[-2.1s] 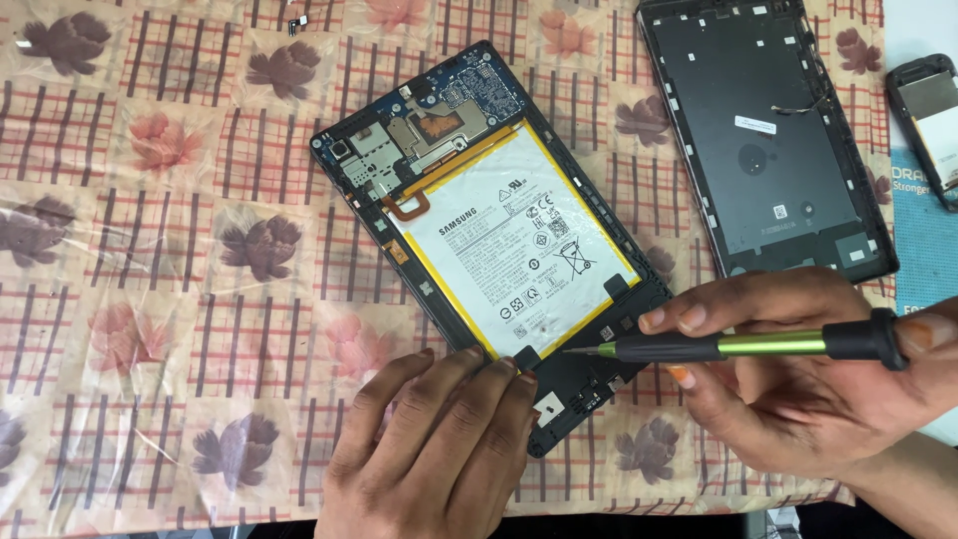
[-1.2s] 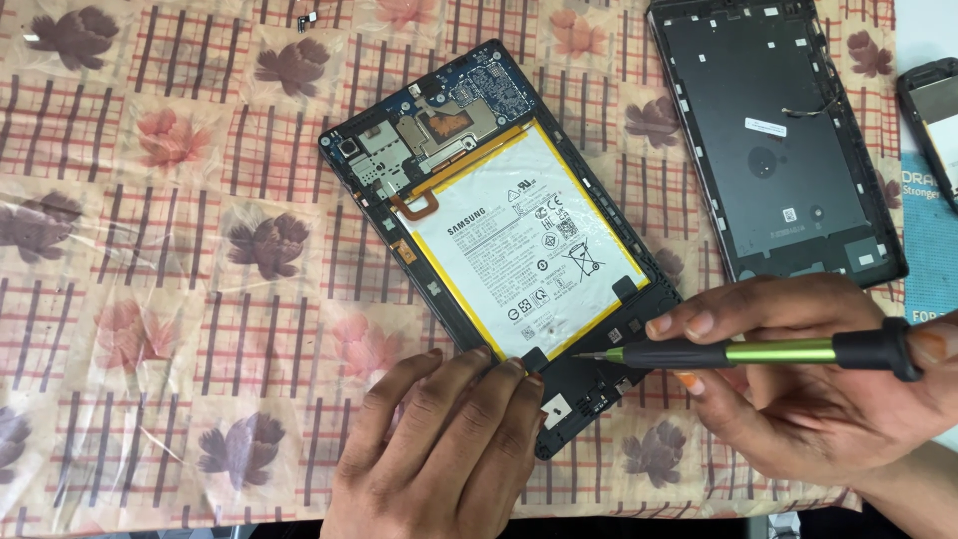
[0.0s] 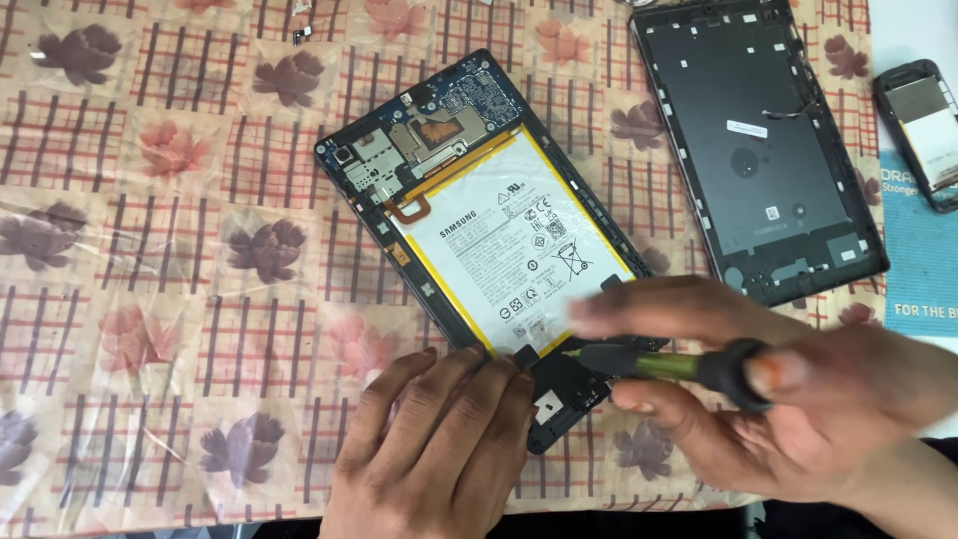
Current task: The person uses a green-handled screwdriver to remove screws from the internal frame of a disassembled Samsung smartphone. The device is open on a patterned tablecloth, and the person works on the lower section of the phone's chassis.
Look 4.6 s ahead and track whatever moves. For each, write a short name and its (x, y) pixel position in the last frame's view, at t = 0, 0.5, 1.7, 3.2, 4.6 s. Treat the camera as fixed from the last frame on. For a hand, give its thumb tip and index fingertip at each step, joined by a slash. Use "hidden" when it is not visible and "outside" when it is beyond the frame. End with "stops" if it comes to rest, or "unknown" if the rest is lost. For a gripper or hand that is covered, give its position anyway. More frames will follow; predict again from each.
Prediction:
green and black screwdriver: (659, 364) (685, 292) (696, 365) (664, 394) (641, 445)
left hand: (511, 411)/(516, 384) (512, 418)/(522, 382) (509, 425)/(518, 385) (496, 421)/(514, 386) (493, 426)/(510, 397)
right hand: (674, 412)/(611, 332) (646, 341)/(711, 258) (649, 407)/(693, 297) (636, 443)/(626, 377) (694, 462)/(580, 437)

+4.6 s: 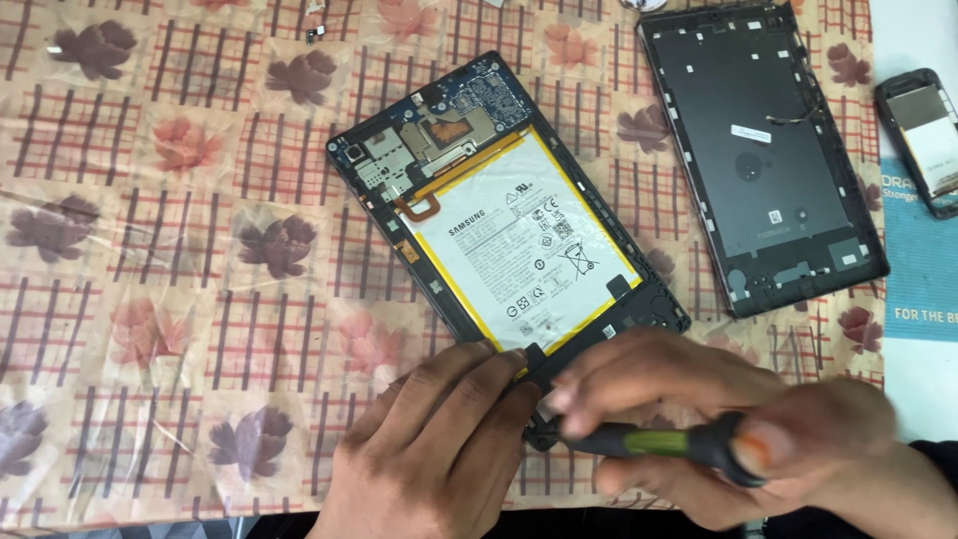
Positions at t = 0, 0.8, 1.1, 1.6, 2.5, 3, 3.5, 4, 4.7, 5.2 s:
green and black screwdriver: (647, 443) (627, 488) (627, 512) (628, 504) (629, 490) (644, 480) (809, 200) (804, 215) (792, 228) (769, 271)
left hand: (497, 423)/(516, 394) (519, 440)/(523, 420) (514, 444)/(524, 416) (505, 445)/(516, 410) (512, 441)/(525, 414) (516, 439)/(528, 413) (516, 436)/(529, 412) (510, 433)/(528, 410) (505, 432)/(527, 413) (500, 431)/(527, 409)
right hand: (701, 460)/(585, 435) (652, 489)/(609, 478) (562, 523)/(559, 464) (633, 536)/(602, 496) (667, 535)/(578, 477) (656, 529)/(619, 495) (748, 237)/(909, 127) (751, 235)/(923, 152) (743, 245)/(913, 183) (755, 290)/(862, 239)

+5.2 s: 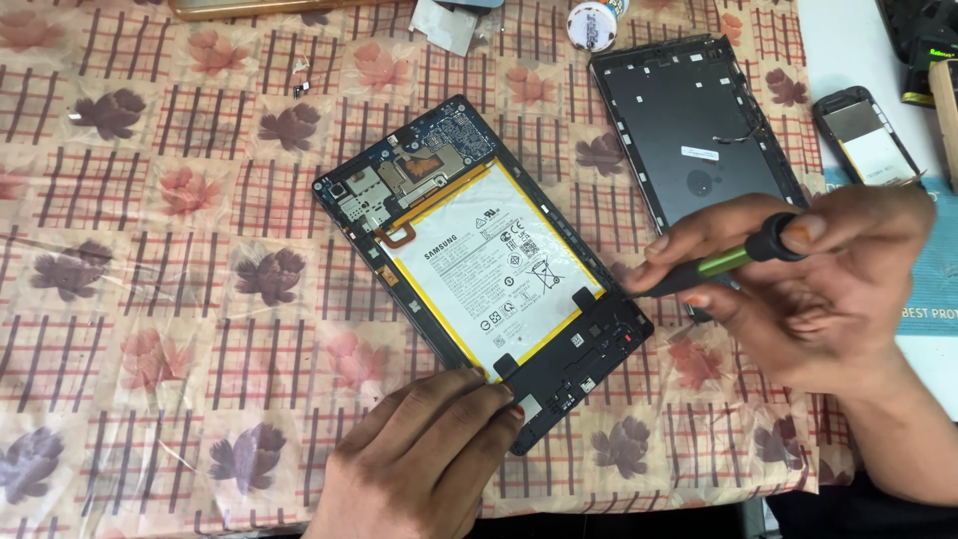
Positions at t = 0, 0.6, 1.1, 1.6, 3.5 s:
green and black screwdriver: (714, 265) (728, 232) (733, 238) (745, 216) (817, 326)
right hand: (708, 286)/(783, 229) (718, 252)/(806, 171) (711, 254)/(802, 173) (757, 217)/(799, 161) (700, 355)/(689, 323)

